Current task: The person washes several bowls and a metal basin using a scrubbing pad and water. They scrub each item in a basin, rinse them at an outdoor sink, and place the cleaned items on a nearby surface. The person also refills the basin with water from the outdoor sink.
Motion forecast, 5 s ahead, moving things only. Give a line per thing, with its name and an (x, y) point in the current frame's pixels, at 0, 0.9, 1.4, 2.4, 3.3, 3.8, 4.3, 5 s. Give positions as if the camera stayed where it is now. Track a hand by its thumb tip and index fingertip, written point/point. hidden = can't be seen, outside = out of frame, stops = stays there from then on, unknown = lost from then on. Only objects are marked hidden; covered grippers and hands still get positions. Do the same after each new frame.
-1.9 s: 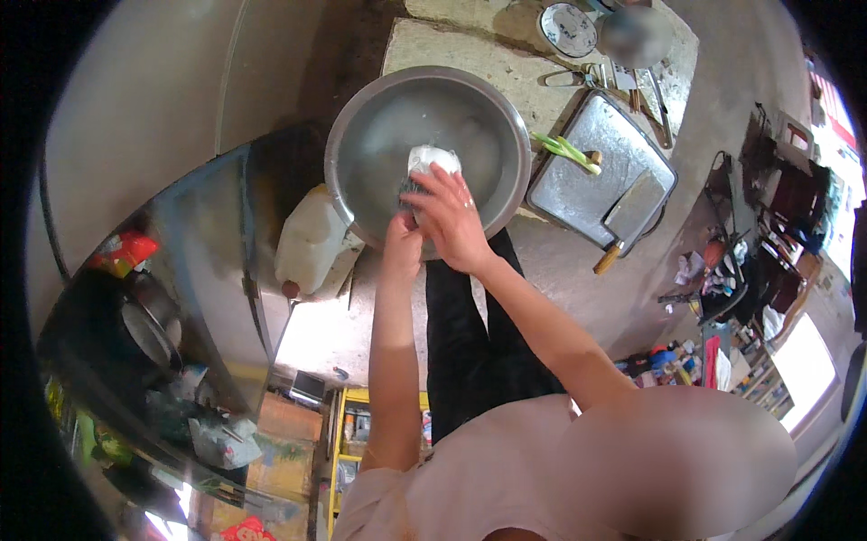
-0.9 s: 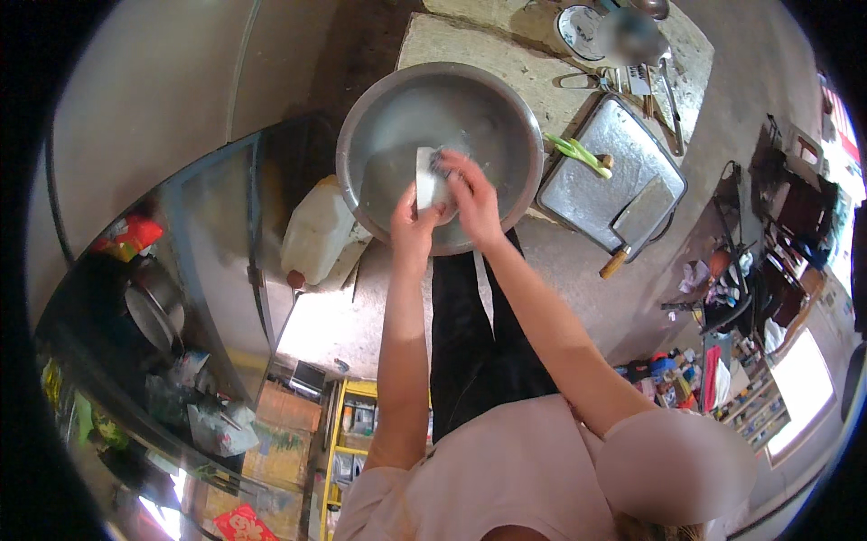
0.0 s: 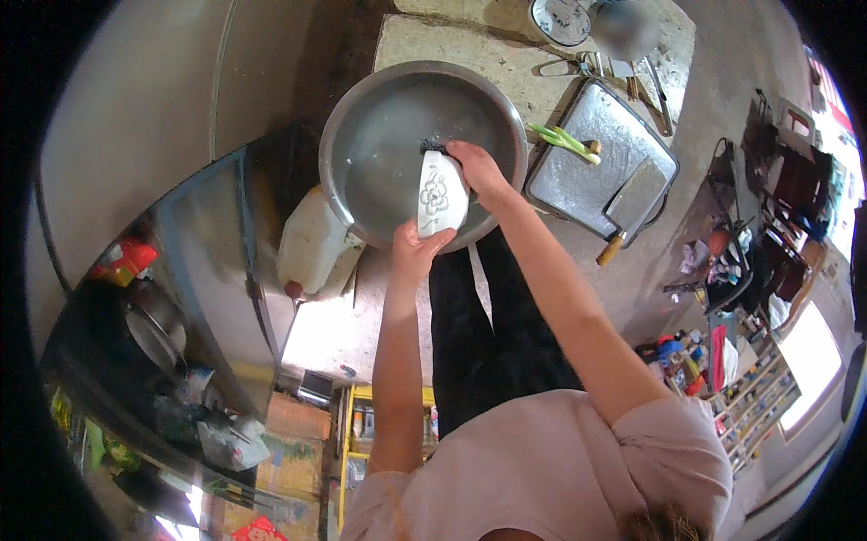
white ceramic bowl: (442, 195) (433, 190) (404, 188) (439, 172) (422, 168) (424, 157) (423, 164) (422, 165)
steel wool scrubbing pad: (433, 146) (435, 146) (415, 164) (439, 154) (431, 192) (432, 168) (452, 169) (445, 165)
left hand: (451, 229)/(445, 212) (431, 224)/(428, 201) (399, 204)/(395, 185) (434, 183)/(421, 177) (413, 177)/(399, 178) (428, 185)/(403, 174) (422, 196)/(397, 177) (418, 196)/(392, 175)
right hand: (451, 149)/(440, 151) (451, 144)/(442, 145) (433, 178)/(422, 168) (452, 163)/(443, 154) (431, 189)/(429, 186) (438, 158)/(466, 147) (440, 168)/(457, 163) (444, 163)/(457, 159)

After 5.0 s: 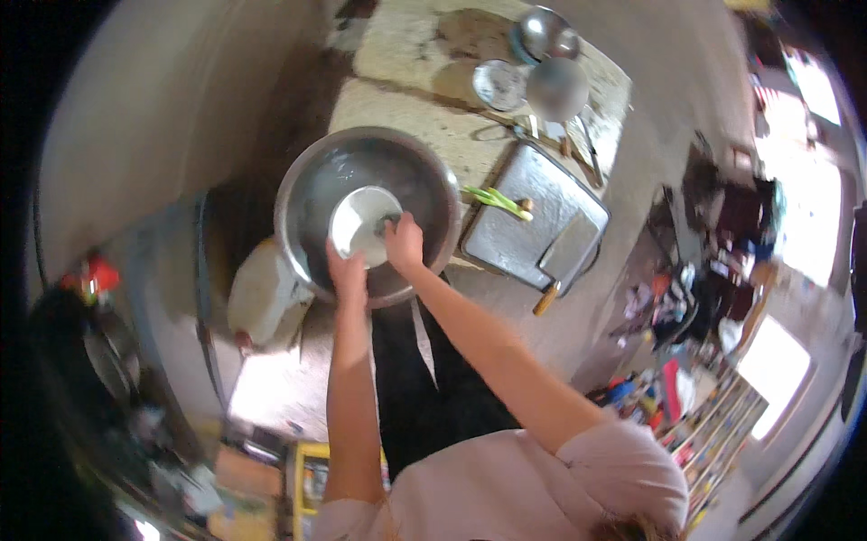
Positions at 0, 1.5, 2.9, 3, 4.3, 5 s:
white ceramic bowl: (366, 225) (377, 237) (375, 245) (378, 242) (549, 32) (559, 38)
steel wool scrubbing pad: (387, 225) (396, 213) (373, 209) (381, 200) hidden (413, 234)
left hand: (361, 253)/(339, 233) (386, 265)/(350, 235) (382, 267)/(376, 259) (384, 269)/(375, 259) (550, 62)/(551, 61) (357, 219)/(352, 205)
right hand: (387, 223)/(398, 219) (395, 216)/(403, 202) (389, 226)/(382, 210) (398, 207)/(388, 199) (392, 259)/(382, 256) (421, 220)/(406, 225)

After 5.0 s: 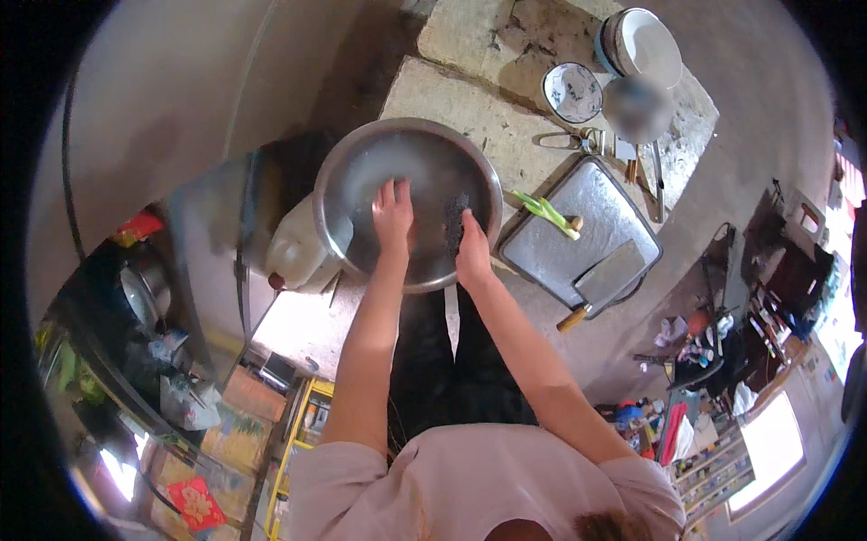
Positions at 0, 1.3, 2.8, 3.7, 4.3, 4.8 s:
steel wool scrubbing pad: (457, 223) (422, 201) (395, 205) (431, 204) (451, 204) (358, 201)
large metal basin: (408, 204) (408, 204) (408, 204) (408, 204) (408, 204) (426, 197)
metal spoon: hidden (410, 228) (396, 231) (496, 93) (517, 91) (517, 91)
left hand: (404, 195)/(402, 181) (413, 230)/(416, 246) (392, 239)/(397, 245) (498, 121)/(505, 120) (384, 225)/(371, 203) (378, 266)/(355, 245)
right hand: (467, 212)/(452, 212) (425, 190)/(415, 191) (410, 211)/(399, 201) (446, 206)/(444, 197) (453, 218)/(452, 208) (355, 203)/(363, 192)

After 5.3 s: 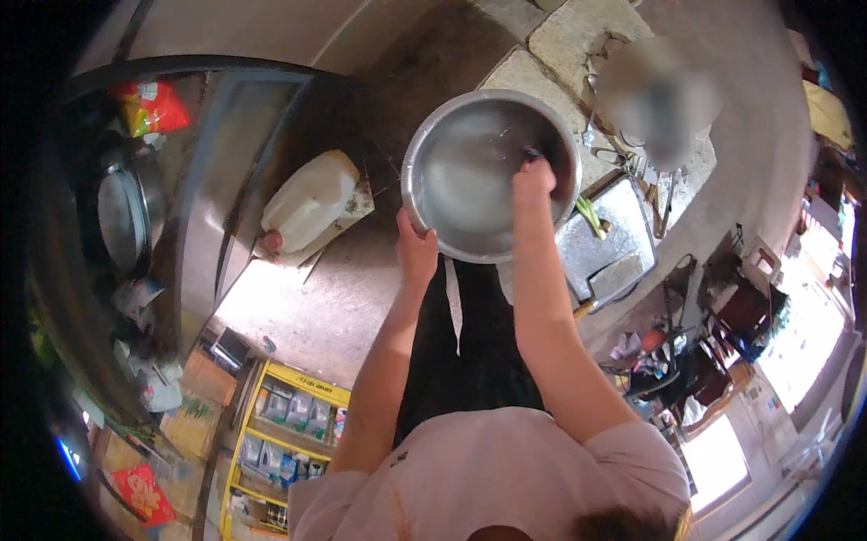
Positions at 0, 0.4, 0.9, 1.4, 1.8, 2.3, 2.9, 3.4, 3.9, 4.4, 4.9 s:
steel wool scrubbing pad: (531, 157) (518, 122) (560, 162) (435, 207) (558, 183) (506, 188) (468, 131) (526, 114) (485, 121) (445, 116) (518, 161)
left hand: (432, 230)/(407, 206) (430, 228)/(410, 206) (434, 225)/(418, 212) (421, 210)/(428, 217) (420, 206)/(436, 215) (427, 211)/(433, 216) (442, 227)/(429, 224) stops
right hand: (539, 156)/(539, 160) (498, 137)/(505, 123) (556, 185)/(556, 183) (441, 227)/(438, 207) (556, 206)/(552, 203) (507, 202)/(505, 196) (464, 144)/(467, 129) (523, 109)/(521, 111) (485, 130)/(494, 121) (458, 111)/(466, 115) (520, 160)/(533, 159)

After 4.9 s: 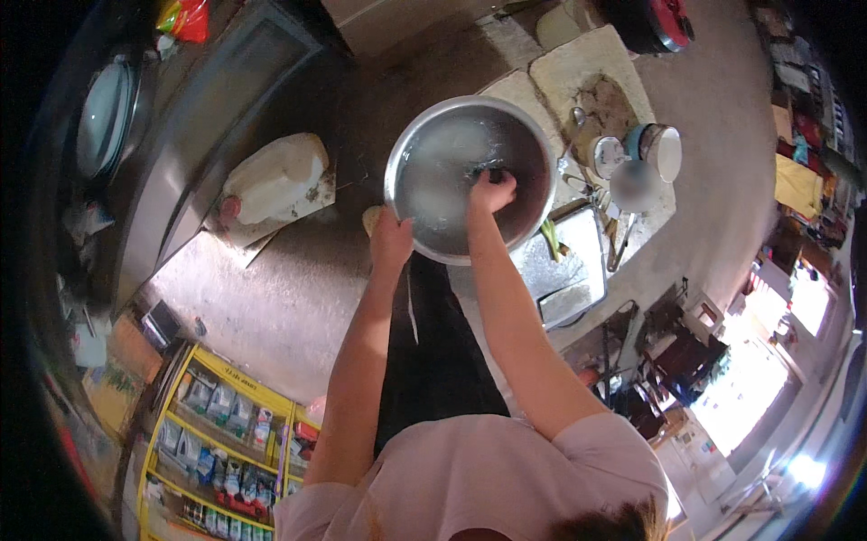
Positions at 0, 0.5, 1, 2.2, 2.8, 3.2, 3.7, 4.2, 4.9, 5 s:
steel wool scrubbing pad: (489, 174) (523, 149) (440, 145) (593, 258) (488, 203) (596, 217) (525, 205) (510, 195) (487, 205) (497, 195)
left hand: (408, 219)/(392, 215) (404, 216)/(393, 212) (399, 216)/(394, 207) (410, 239)/(408, 234) (590, 470)/(584, 465) (620, 470)/(616, 462) (633, 455)/(629, 445) (646, 439)/(640, 428) (564, 330)/(562, 318) (499, 260)/(499, 242)
right hand: (491, 174)/(503, 175) (504, 171)/(508, 165) (433, 160)/(433, 154) (599, 255)/(597, 222) (494, 196)/(497, 186) (606, 212)/(589, 178) (538, 199)/(539, 187) (525, 190)/(528, 179) (492, 202)/(495, 195) (504, 200)/(510, 192)

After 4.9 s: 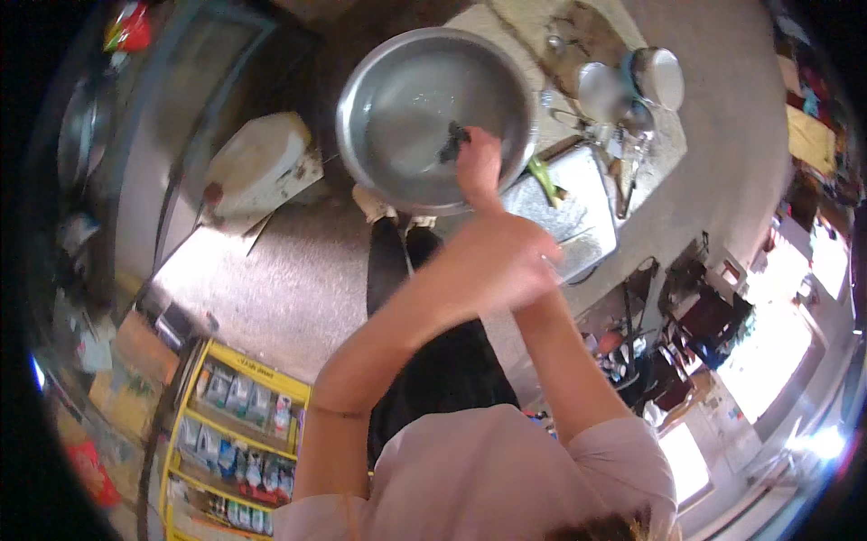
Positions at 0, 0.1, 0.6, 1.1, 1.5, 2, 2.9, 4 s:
steel wool scrubbing pad: (454, 141) (463, 129) (549, 124) (542, 135) hidden hidden hidden hidden
large metal basin: (438, 122) (438, 122) (439, 116) (405, 178) (287, 318) (181, 395) (77, 334) hidden
left hand: (536, 271)/(534, 255) (459, 194)/(456, 173) (391, 176)/(390, 167) (365, 256)/(360, 245) (289, 381)/(289, 368) (211, 425)/(212, 424) (93, 365)/(93, 362) unknown
right hand: (464, 140)/(467, 131) (476, 135)/(483, 127) (551, 133)/(547, 143) (473, 220)/(478, 204) (334, 352)/(330, 331) (164, 389)/(163, 379) (52, 276)/(50, 264) unknown

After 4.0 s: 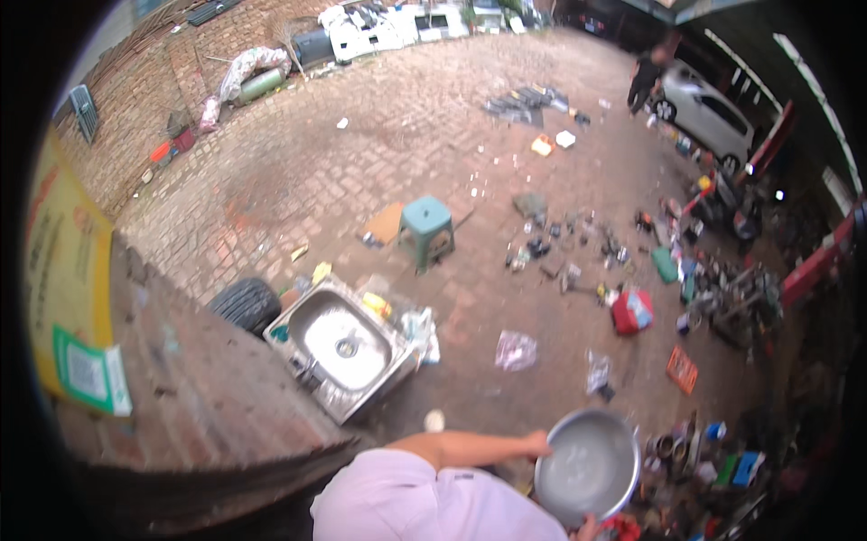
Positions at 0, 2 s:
large metal basin: (588, 468) (374, 340)
left hand: (551, 453)/(548, 454) (325, 358)/(321, 362)
right hand: (589, 515)/(596, 508) (395, 338)/(398, 337)

